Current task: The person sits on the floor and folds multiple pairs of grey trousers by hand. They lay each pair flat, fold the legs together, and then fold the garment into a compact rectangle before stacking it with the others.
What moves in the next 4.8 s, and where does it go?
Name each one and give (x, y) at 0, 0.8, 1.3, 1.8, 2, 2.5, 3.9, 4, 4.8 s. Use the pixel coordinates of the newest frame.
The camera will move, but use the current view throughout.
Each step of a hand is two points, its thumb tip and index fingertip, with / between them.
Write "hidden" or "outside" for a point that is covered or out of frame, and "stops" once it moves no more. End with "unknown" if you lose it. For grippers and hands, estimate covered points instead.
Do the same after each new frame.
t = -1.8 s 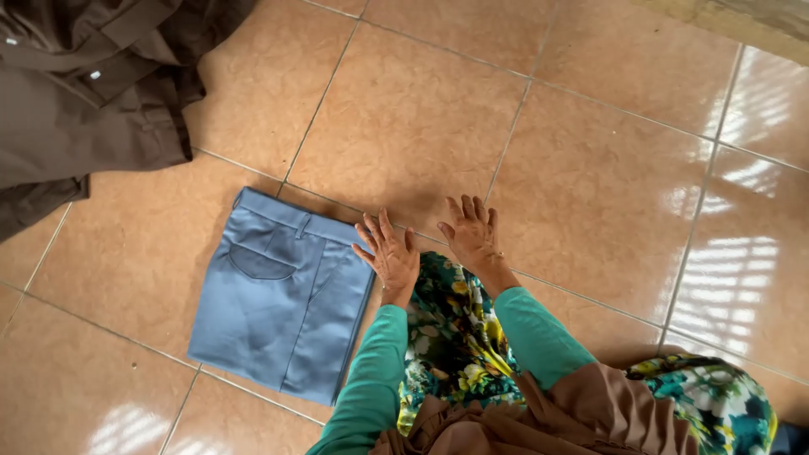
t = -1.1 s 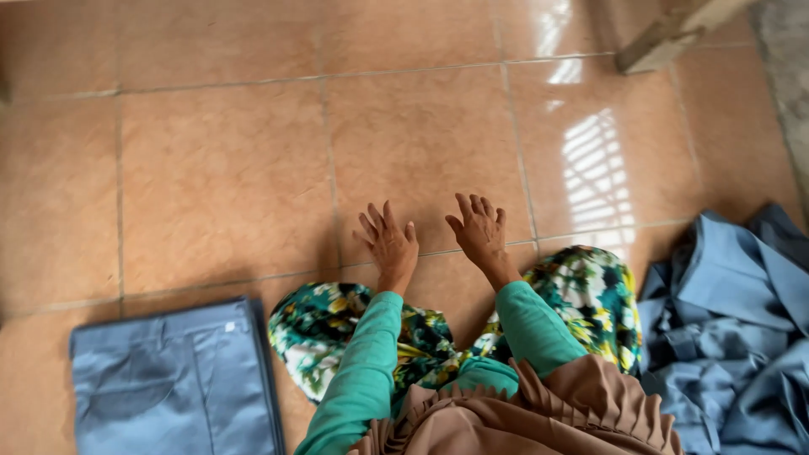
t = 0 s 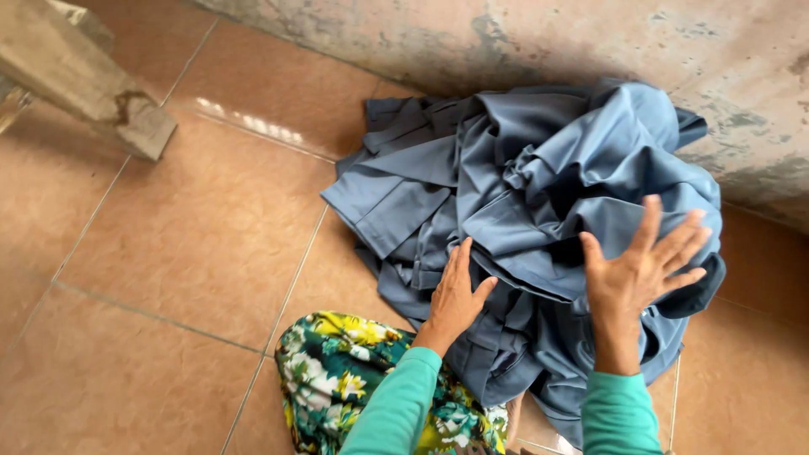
grey-blue trousers: (512, 246) (411, 221) (387, 240) (320, 279) (308, 290) (296, 282) (253, 303) (244, 305) (195, 384)
left hand: (494, 278)/(468, 240) (327, 263)/(324, 272) (284, 275)/(278, 266) (193, 412)/(233, 398) (229, 416)/(214, 409) (197, 437)/(169, 417) outside outside outside
right hand: (579, 231)/(655, 200) (318, 224)/(341, 196) (404, 271)/(386, 244) (349, 349)/(322, 336) (335, 375)/(306, 332) (255, 312)/(252, 296) outside/(146, 453) outside/(177, 442) outside

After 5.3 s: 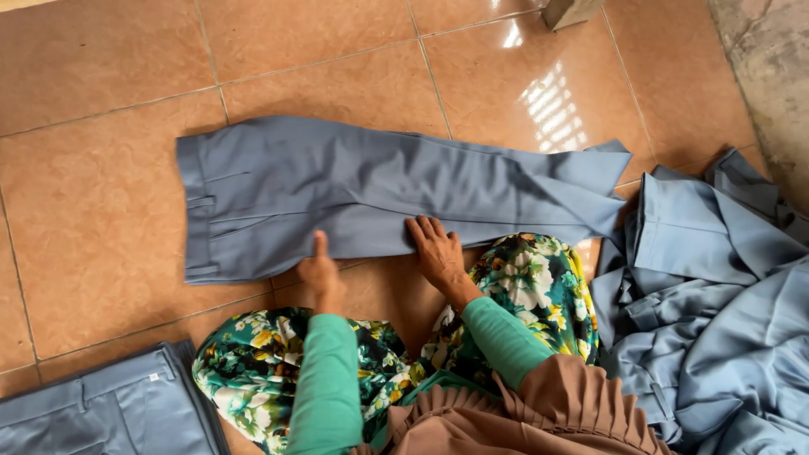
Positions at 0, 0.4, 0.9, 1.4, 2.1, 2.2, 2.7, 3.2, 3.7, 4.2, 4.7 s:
grey-blue trousers: (392, 196) (290, 217) (282, 222) (246, 212) (252, 233) (251, 232) (275, 221) (277, 225) (284, 219) (287, 218) (281, 221)
left hand: (319, 225)/(327, 250) (240, 286)/(205, 293) (352, 230)/(364, 227) (231, 195)/(257, 182) (242, 275)/(248, 293) (249, 274)/(252, 289) (313, 225)/(322, 226) (310, 176)/(302, 170) (302, 174)/(296, 176) (295, 162)/(290, 165) (308, 172)/(300, 142)
right hand: (422, 248)/(408, 219) (409, 255)/(392, 240) (404, 255)/(396, 233) (442, 179)/(428, 163) (429, 238)/(444, 220) (418, 235)/(442, 221) (467, 215)/(482, 203) (464, 201)/(480, 197) (456, 178)/(450, 156) (459, 173)/(464, 163) (456, 163)/(470, 137)

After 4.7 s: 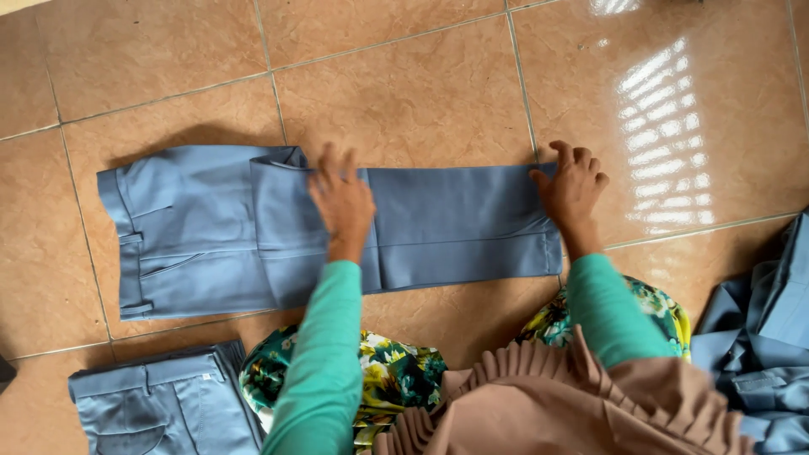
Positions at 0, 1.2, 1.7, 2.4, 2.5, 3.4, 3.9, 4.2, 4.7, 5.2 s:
grey-blue trousers: (329, 230) (338, 233) (334, 232) (435, 242) (454, 242) (361, 231) (357, 236) (357, 233) stops
left hand: (360, 183)/(353, 152) (403, 239)/(378, 216) (394, 246)/(362, 229) (520, 244)/(503, 221) (550, 243)/(530, 219) (383, 247)/(377, 248) (442, 251)/(439, 222) (406, 233)/(380, 210) (413, 216)/(402, 188) (414, 269)/(382, 243)
right hand: (534, 177)/(556, 147) (545, 210)/(563, 186) (533, 231)/(555, 220) (715, 240)/(710, 196) (732, 241)/(724, 198) (478, 244)/(478, 226) (454, 247)/(454, 223) (516, 213)/(535, 186) (518, 193)/(532, 164) (534, 225)/(555, 203)

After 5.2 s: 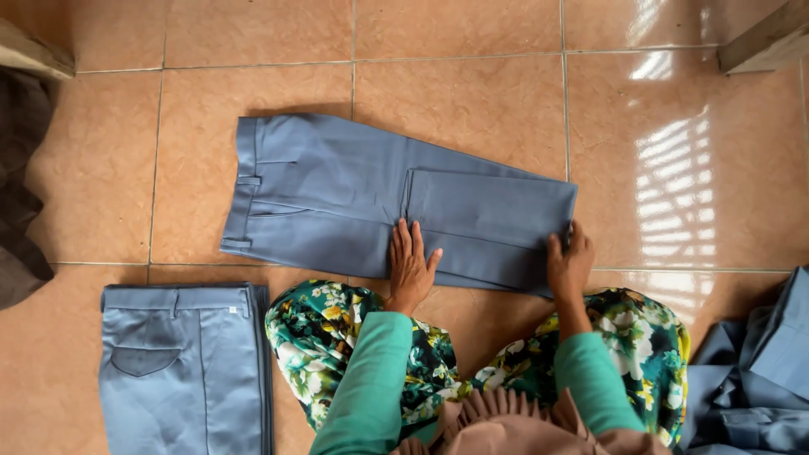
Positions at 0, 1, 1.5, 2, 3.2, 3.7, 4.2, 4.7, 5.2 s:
grey-blue trousers: (398, 205) (496, 236) (466, 231) (459, 229) (454, 225) (453, 226) (453, 229) (460, 239) (412, 258)
left hand: (440, 251)/(416, 224) (558, 266)/(556, 258) (414, 233)/(407, 234) (391, 247)/(365, 221) (408, 237)/(398, 212) (407, 238)/(397, 213) (394, 244)/(367, 227) (411, 261)/(381, 256) (402, 257)/(375, 243)
right hand: (553, 236)/(575, 220) (598, 239)/(610, 207) (467, 263)/(465, 244) (508, 253)/(509, 235) (515, 181)/(535, 158) (522, 203)/(541, 180) (512, 270)/(527, 238) (484, 328)/(505, 269) (466, 311)/(466, 310)

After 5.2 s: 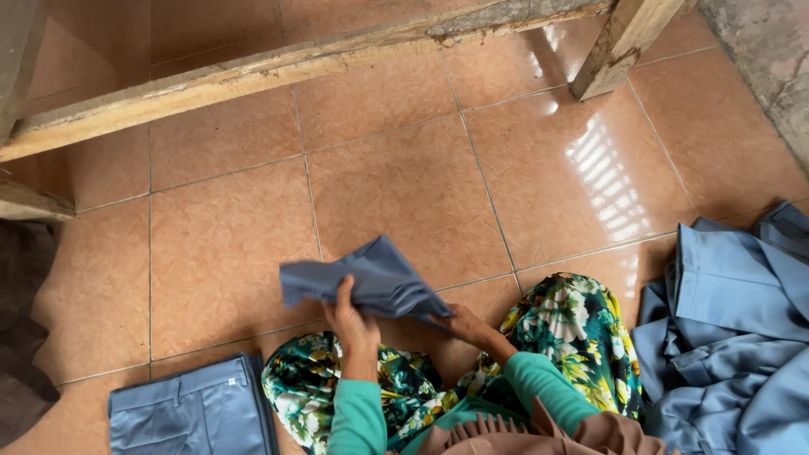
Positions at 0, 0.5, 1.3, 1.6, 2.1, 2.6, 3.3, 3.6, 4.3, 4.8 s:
grey-blue trousers: (367, 281) (417, 243) (422, 257) (420, 255) (421, 260) (419, 265) (334, 302) (165, 407) outside outside
left hand: (351, 275)/(332, 273) (420, 301)/(434, 325) (380, 297)/(349, 290) (442, 274)/(434, 249) (378, 270)/(357, 255) (427, 314)/(431, 331) (293, 333)/(284, 330) outside outside outside
right hand: (426, 319)/(429, 320) (454, 293)/(456, 282) (494, 286)/(500, 262) (444, 263)/(447, 239) (458, 261)/(464, 237) (452, 308)/(484, 283) (393, 226)/(401, 237) (208, 309)/(209, 289) (230, 386)/(221, 364) (224, 385)/(205, 367)

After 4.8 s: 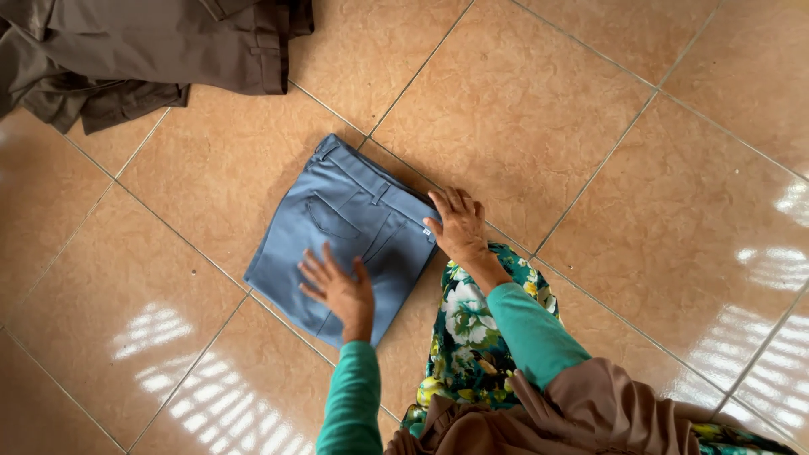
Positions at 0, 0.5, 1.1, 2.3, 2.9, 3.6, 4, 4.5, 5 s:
left hand: (358, 261)/(324, 244) (443, 225)/(414, 199) (571, 243)/(555, 213) outside outside outside outside outside outside
right hand: (426, 217)/(431, 191) (465, 214)/(475, 184) (594, 257)/(623, 234) outside outside outside outside outside outside

